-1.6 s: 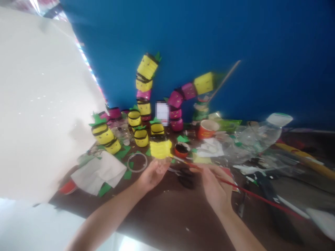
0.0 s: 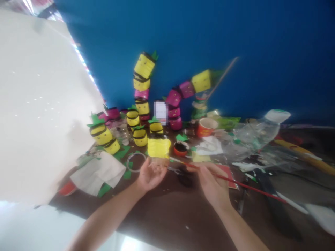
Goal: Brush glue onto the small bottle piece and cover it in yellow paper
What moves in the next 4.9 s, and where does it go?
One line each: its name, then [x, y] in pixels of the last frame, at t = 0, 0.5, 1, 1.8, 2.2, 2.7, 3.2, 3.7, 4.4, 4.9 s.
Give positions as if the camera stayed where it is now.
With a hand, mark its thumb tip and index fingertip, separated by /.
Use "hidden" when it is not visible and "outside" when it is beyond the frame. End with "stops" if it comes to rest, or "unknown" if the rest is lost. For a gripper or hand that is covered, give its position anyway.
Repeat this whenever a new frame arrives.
left hand: [150, 155]/[159, 155] [149, 153]/[162, 156] [150, 154]/[162, 157] [151, 155]/[162, 156] [150, 154]/[162, 156] [149, 154]/[161, 157] [148, 153]/[160, 158] [148, 154]/[159, 161] [148, 154]/[157, 162] [148, 155]/[155, 164]
right hand: [200, 165]/[194, 165] [199, 167]/[196, 166] [197, 169]/[195, 168] [198, 167]/[195, 166] [198, 166]/[196, 165] [199, 169]/[197, 168] [197, 171]/[195, 170] [194, 170]/[191, 170] stops

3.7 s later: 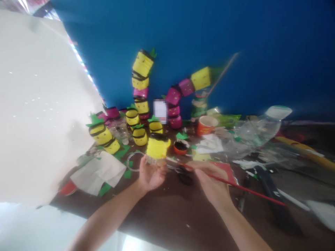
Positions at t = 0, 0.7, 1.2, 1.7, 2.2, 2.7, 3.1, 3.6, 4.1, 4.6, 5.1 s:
long red paintbrush: [225, 181] [225, 180] [225, 180] [228, 181] [216, 183] [222, 183] [224, 185] [225, 180] [222, 178] [225, 177] [229, 178]
left hand: [148, 153]/[159, 160] [148, 153]/[157, 161] [148, 154]/[156, 163] [147, 153]/[154, 163] [147, 154]/[155, 163] [146, 153]/[154, 162] [146, 154]/[154, 162] [146, 152]/[157, 158] [150, 155]/[160, 157] [151, 157]/[158, 156] [153, 159]/[158, 155]
right hand: [195, 168]/[192, 168] [194, 168]/[191, 167] [193, 168]/[190, 168] [199, 166]/[195, 165] [188, 169]/[186, 168] [191, 168]/[188, 168] [190, 168]/[188, 168] [199, 166]/[198, 165] [192, 165]/[190, 165] [195, 164]/[194, 165] [200, 162]/[198, 162]

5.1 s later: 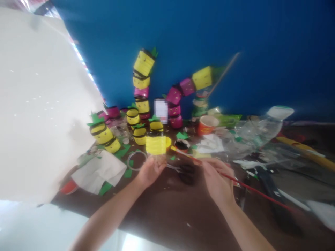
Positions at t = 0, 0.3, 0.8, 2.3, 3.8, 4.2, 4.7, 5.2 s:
long red paintbrush: [230, 178] [226, 180] [226, 182] [227, 178] [233, 182] [228, 185] [235, 187] [232, 183]
left hand: [154, 158]/[159, 154] [164, 162]/[158, 150] [164, 161]/[158, 151] [156, 156]/[159, 155] [149, 152]/[162, 154] [152, 153]/[162, 155] [149, 153]/[161, 154] [146, 152]/[159, 154]
right hand: [201, 162]/[199, 162] [198, 165]/[194, 163] [191, 166]/[188, 165] [195, 162]/[193, 162] [204, 165]/[199, 162] [200, 169]/[194, 162] [205, 167]/[201, 164] [206, 167]/[200, 163]

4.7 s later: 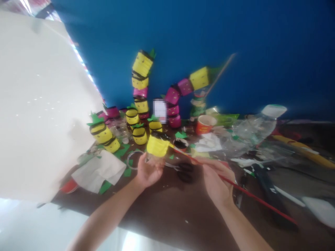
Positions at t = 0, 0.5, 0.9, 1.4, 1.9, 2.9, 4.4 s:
yellow plastic bottle piece with black rim: [158, 146] [153, 145] [153, 146] [151, 147] [148, 148] [150, 151] [151, 151]
long red paintbrush: [230, 183] [227, 179] [214, 177] [213, 178] [212, 177] [212, 179] [221, 179]
left hand: [148, 152]/[160, 153] [145, 151]/[158, 153] [146, 151]/[157, 157] [149, 152]/[154, 160] [151, 153]/[151, 162] [156, 159]/[152, 167] [157, 158]/[153, 168]
right hand: [202, 165]/[198, 161] [203, 164]/[197, 161] [191, 164]/[184, 164] [190, 165]/[183, 165] [189, 163]/[183, 164] [185, 168]/[180, 168] [195, 164]/[191, 162]

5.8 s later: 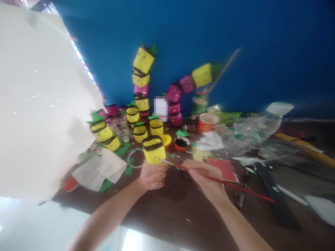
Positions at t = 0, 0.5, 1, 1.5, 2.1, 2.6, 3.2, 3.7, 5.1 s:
long red paintbrush: [217, 180] [220, 181] [225, 179] [226, 178] [227, 180] [228, 179] [229, 174] [230, 175] [228, 177]
right hand: [189, 168]/[187, 169] [190, 168]/[187, 169] [193, 167]/[191, 167] [193, 167]/[192, 168] [193, 169]/[190, 171] [193, 167]/[191, 171] [196, 162]/[193, 165] [196, 162]/[195, 167] [200, 164]/[197, 162]

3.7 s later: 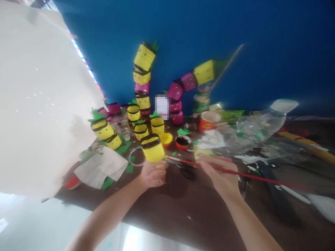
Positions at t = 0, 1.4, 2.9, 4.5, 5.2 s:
yellow plastic bottle piece with black rim: [152, 149] [153, 149] [153, 149] hidden [161, 143]
long red paintbrush: [232, 172] [230, 174] [233, 174] [232, 173] [236, 179]
right hand: [198, 160]/[196, 165] [202, 162]/[198, 159] [198, 162]/[196, 163] [205, 159]/[203, 158] [211, 152]/[210, 153]

